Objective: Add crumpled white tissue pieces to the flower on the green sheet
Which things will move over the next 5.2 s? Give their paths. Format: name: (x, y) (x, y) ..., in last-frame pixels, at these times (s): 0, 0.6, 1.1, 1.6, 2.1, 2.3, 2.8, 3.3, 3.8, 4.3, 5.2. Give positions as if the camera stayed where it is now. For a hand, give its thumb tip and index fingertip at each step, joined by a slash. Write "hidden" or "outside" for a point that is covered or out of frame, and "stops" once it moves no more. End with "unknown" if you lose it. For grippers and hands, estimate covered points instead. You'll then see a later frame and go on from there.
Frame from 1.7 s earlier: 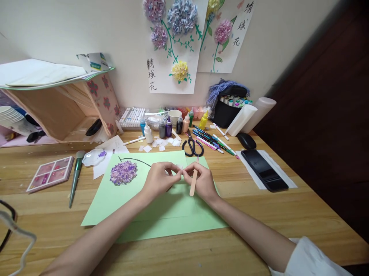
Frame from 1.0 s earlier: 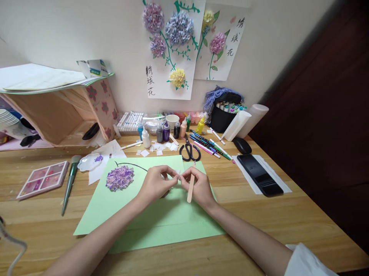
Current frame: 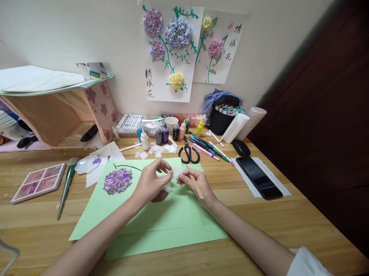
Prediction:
peach craft tweezers: (195, 186) (196, 185) (196, 186) (192, 188) (195, 196) (189, 198) (188, 191) (191, 193) (188, 191) (191, 192) (182, 193)
small white tissue piece: (177, 174) (177, 176) (177, 175) (175, 176) (157, 183) (158, 190) (166, 199) (171, 192) (167, 191) (169, 191) (153, 203)
left hand: (172, 171)/(170, 171) (178, 180)/(176, 176) (176, 177)/(175, 176) (175, 174)/(175, 178) (152, 180)/(155, 184) (152, 185)/(157, 189) (160, 194)/(165, 198) (163, 190)/(165, 194) (163, 187)/(166, 188) (163, 191)/(170, 188) (150, 196)/(153, 200)
right hand: (179, 175)/(180, 178) (179, 175)/(178, 177) (178, 176)/(176, 175) (178, 178)/(177, 176) (182, 184)/(177, 194) (175, 192)/(176, 203) (177, 183)/(176, 194) (179, 185)/(178, 199) (177, 184)/(177, 198) (179, 184)/(178, 198) (167, 191)/(169, 197)

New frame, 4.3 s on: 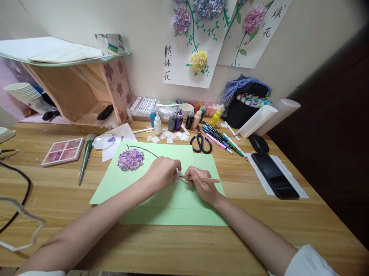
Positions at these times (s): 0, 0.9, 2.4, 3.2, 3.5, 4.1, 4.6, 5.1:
peach craft tweezers: (202, 179) (193, 178) (199, 175) (202, 173) (197, 178) (195, 179) (201, 183) (194, 179)
small white tissue piece: (179, 175) (163, 183) (172, 180) (173, 178) (173, 176) (176, 173) (172, 177) (176, 175)
left hand: (173, 174)/(179, 172) (161, 176)/(163, 180) (170, 177)/(174, 180) (167, 171)/(171, 177) (169, 169)/(168, 174) (171, 171)/(170, 175) (171, 170)/(172, 175) (174, 170)/(173, 173)
right hand: (191, 169)/(188, 183) (178, 174)/(179, 180) (191, 168)/(184, 179) (193, 167)/(185, 175) (186, 172)/(180, 181) (185, 172)/(179, 180) (190, 177)/(183, 186) (183, 174)/(178, 181)

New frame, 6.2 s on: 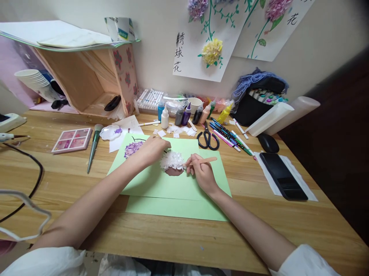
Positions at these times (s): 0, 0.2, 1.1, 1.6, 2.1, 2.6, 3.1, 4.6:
peach craft tweezers: (202, 161) (202, 165) (201, 164) (201, 161) (202, 164) (201, 162) (205, 162) (210, 167)
left hand: (160, 149)/(169, 149) (159, 148)/(169, 149) (160, 151)/(165, 154) (161, 152)/(165, 155) (161, 152)/(165, 156) (161, 153)/(165, 156) (159, 145)/(166, 145) (190, 158)/(188, 152)
right hand: (192, 156)/(187, 166) (193, 158)/(187, 169) (192, 158)/(186, 168) (192, 155)/(187, 165) (194, 156)/(187, 167) (192, 156)/(186, 166) (198, 155)/(190, 165) (193, 159)/(202, 162)

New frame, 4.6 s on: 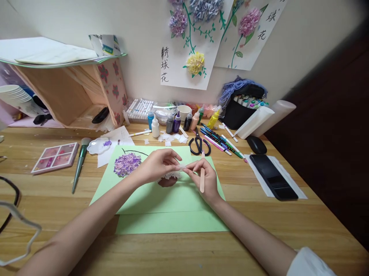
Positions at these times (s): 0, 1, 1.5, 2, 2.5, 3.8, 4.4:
peach craft tweezers: (202, 176) (208, 176) (211, 178) (209, 180) (208, 184) (206, 182) (206, 179)
left hand: (181, 168)/(180, 162) (186, 166)/(178, 165) (189, 167)/(187, 172) (188, 167)/(185, 174) (189, 167)/(184, 173) (190, 165)/(183, 170) (187, 168)/(183, 170)
right hand: (184, 169)/(194, 171) (192, 167)/(201, 171) (193, 173)/(198, 178) (190, 174)/(197, 180) (190, 173)/(200, 179) stops

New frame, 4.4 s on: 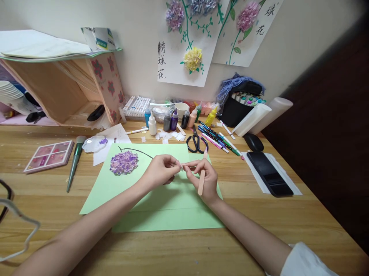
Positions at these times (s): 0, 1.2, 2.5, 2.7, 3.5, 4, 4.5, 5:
peach craft tweezers: (202, 177) (201, 177) (200, 176) (200, 177) (204, 172) (205, 176) (205, 160) (195, 174)
small white tissue piece: (182, 167) (182, 168) (183, 170) (182, 173) (184, 163) (184, 161) (179, 157) (175, 173)
left hand: (184, 166)/(180, 168) (182, 169)/(182, 171) (180, 171)/(179, 173) (180, 171)/(179, 173) (181, 165)/(180, 169) (186, 162)/(181, 169) (178, 156)/(177, 163) (173, 170)/(172, 176)
right hand: (186, 168)/(196, 174) (185, 169)/(195, 172) (184, 170)/(195, 174) (184, 170)/(195, 174) (189, 165)/(198, 169) (189, 168)/(199, 172) (197, 154)/(204, 158) (177, 172)/(190, 173)

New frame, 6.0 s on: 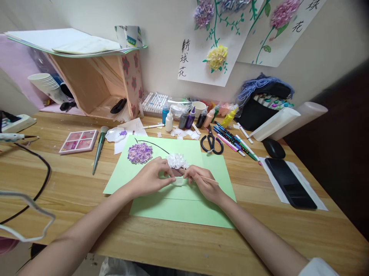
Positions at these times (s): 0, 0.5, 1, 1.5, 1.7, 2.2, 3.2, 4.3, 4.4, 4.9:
peach craft tweezers: (201, 176) (202, 175) (201, 178) (195, 170) (187, 155) (189, 153) (225, 160) (196, 176) (195, 176) (193, 174)
small white tissue piece: (179, 181) (179, 171) (179, 170) hidden hidden hidden hidden hidden hidden hidden
small white tissue piece: hidden hidden hidden hidden hidden hidden (201, 154) (161, 156) (162, 156) (168, 177)
left hand: (176, 178)/(174, 181) (177, 167)/(173, 171) (175, 164)/(172, 167) (163, 152)/(164, 148) (164, 153)/(166, 144) (164, 154)/(168, 146) (168, 158)/(170, 153) (160, 154)/(158, 156) (160, 154)/(159, 157) (168, 174)/(166, 176)
right hand: (190, 170)/(184, 180) (190, 167)/(184, 175) (190, 171)/(186, 181) (186, 162)/(186, 176) (178, 150)/(182, 167) (178, 151)/(185, 166) (204, 153)/(212, 155) (188, 164)/(180, 179) (186, 165)/(179, 179) (185, 165)/(178, 176)

